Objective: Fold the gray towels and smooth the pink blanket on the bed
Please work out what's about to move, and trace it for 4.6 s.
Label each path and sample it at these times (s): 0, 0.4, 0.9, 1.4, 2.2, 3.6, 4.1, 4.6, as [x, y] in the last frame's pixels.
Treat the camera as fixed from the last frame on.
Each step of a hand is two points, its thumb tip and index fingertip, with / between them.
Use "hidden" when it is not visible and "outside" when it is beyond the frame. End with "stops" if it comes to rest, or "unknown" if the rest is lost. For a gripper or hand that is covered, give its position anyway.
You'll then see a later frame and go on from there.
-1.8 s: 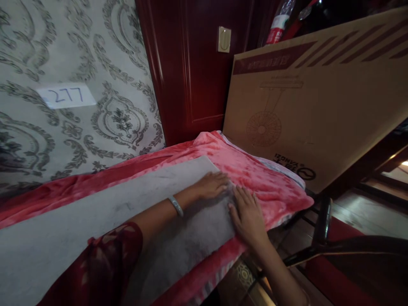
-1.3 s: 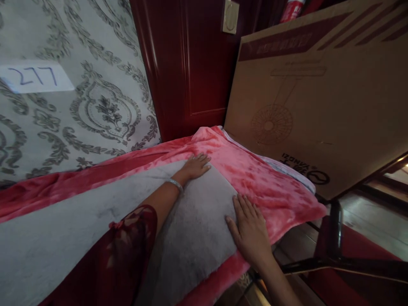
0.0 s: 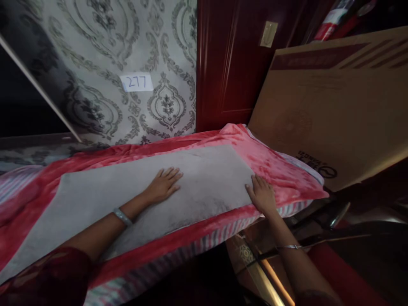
left hand: [179, 187]/[182, 175] [144, 187]/[148, 176] [77, 215]/[79, 200] [60, 238]/[63, 221] [80, 255]/[79, 234] [67, 267]/[75, 247] [66, 271]/[74, 250] [66, 270]/[74, 251]
right hand: [248, 186]/[252, 178] [248, 187]/[252, 179] [248, 188]/[252, 180] [239, 182]/[243, 174] [138, 190]/[137, 179] [88, 203]/[83, 192] [68, 205]/[66, 195] [65, 205]/[67, 193]

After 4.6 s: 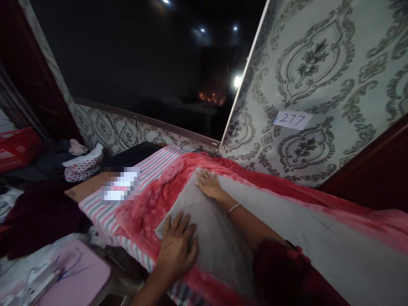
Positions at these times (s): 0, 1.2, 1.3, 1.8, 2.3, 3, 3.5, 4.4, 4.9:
left hand: [192, 240]/[197, 227] [194, 230]/[194, 218] [194, 228]/[193, 217] [285, 246]/[282, 225] [298, 246]/[300, 229] [297, 246]/[294, 224] [298, 243]/[293, 223] stops
right hand: [196, 183]/[196, 174] [340, 259]/[335, 242] [364, 273]/[360, 255] [381, 283]/[378, 265] [380, 283]/[378, 265] [295, 218]/[291, 203] [299, 210]/[300, 198] [324, 212]/[324, 205] [340, 230]/[339, 219]

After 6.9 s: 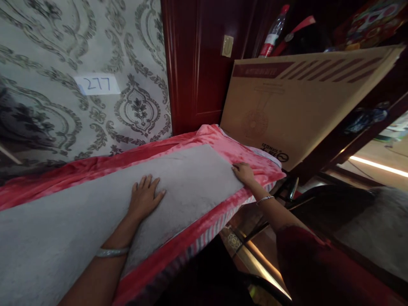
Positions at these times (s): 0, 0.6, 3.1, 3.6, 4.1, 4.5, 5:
gray towel: [131, 208] [131, 208] [131, 208] [149, 218] [164, 205] [183, 191] [178, 192]
left hand: [163, 191]/[158, 180] [162, 191]/[158, 180] outside outside [66, 195]/[75, 183] [157, 191]/[159, 181] [102, 205]/[101, 199]

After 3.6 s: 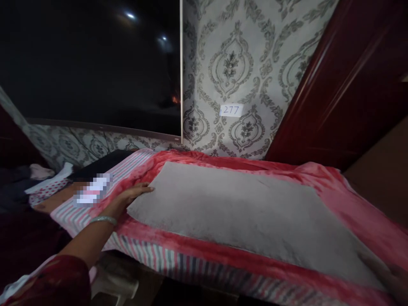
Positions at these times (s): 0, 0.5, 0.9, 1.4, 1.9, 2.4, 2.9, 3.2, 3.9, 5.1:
gray towel: [233, 209] [249, 210] [264, 211] [259, 209] [260, 210] [259, 211] [260, 211] [265, 210] stops
left hand: [154, 190]/[154, 188] [201, 164]/[205, 159] [244, 194]/[245, 187] [204, 180]/[203, 175] [212, 185]/[208, 174] [213, 188]/[209, 174] [215, 190]/[210, 174] [215, 191]/[209, 174] [220, 203]/[224, 189] [239, 184]/[242, 174]

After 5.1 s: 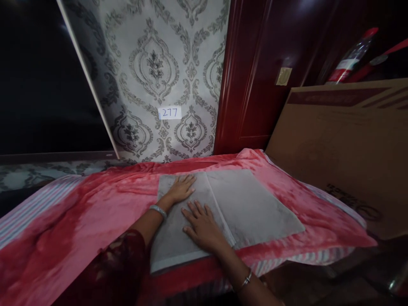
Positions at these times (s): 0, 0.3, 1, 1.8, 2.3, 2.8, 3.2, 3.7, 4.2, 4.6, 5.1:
left hand: [193, 190]/[196, 179] [195, 192]/[198, 181] [198, 196]/[199, 184] [197, 248]/[204, 222] [181, 277]/[196, 254] [180, 274]/[191, 241] [173, 293]/[189, 262] [170, 199]/[176, 191] [174, 196]/[178, 188] [194, 188]/[198, 182] [195, 191]/[198, 183]
right hand: [182, 230]/[181, 211] [182, 234]/[180, 215] [207, 239]/[199, 223] [192, 192]/[187, 184] [191, 191]/[186, 183] [166, 194]/[162, 186] [167, 194]/[162, 185] [158, 238]/[154, 220] [176, 264]/[164, 246] [189, 215]/[185, 201] [195, 258]/[185, 232]

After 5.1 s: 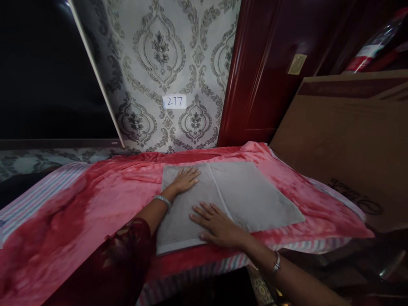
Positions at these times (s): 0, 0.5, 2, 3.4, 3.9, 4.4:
gray towel: [221, 199] [221, 199] [221, 199] [218, 198] [199, 203] [198, 202]
left hand: [198, 180]/[201, 173] [204, 171]/[207, 168] [218, 202]/[219, 188] [190, 175]/[198, 171] [182, 172]/[190, 170] [208, 195]/[213, 175]
right hand: [198, 240]/[189, 217] [204, 198]/[198, 190] [268, 201]/[265, 190] [270, 185]/[271, 188] [202, 211]/[197, 204] [201, 223]/[197, 211]

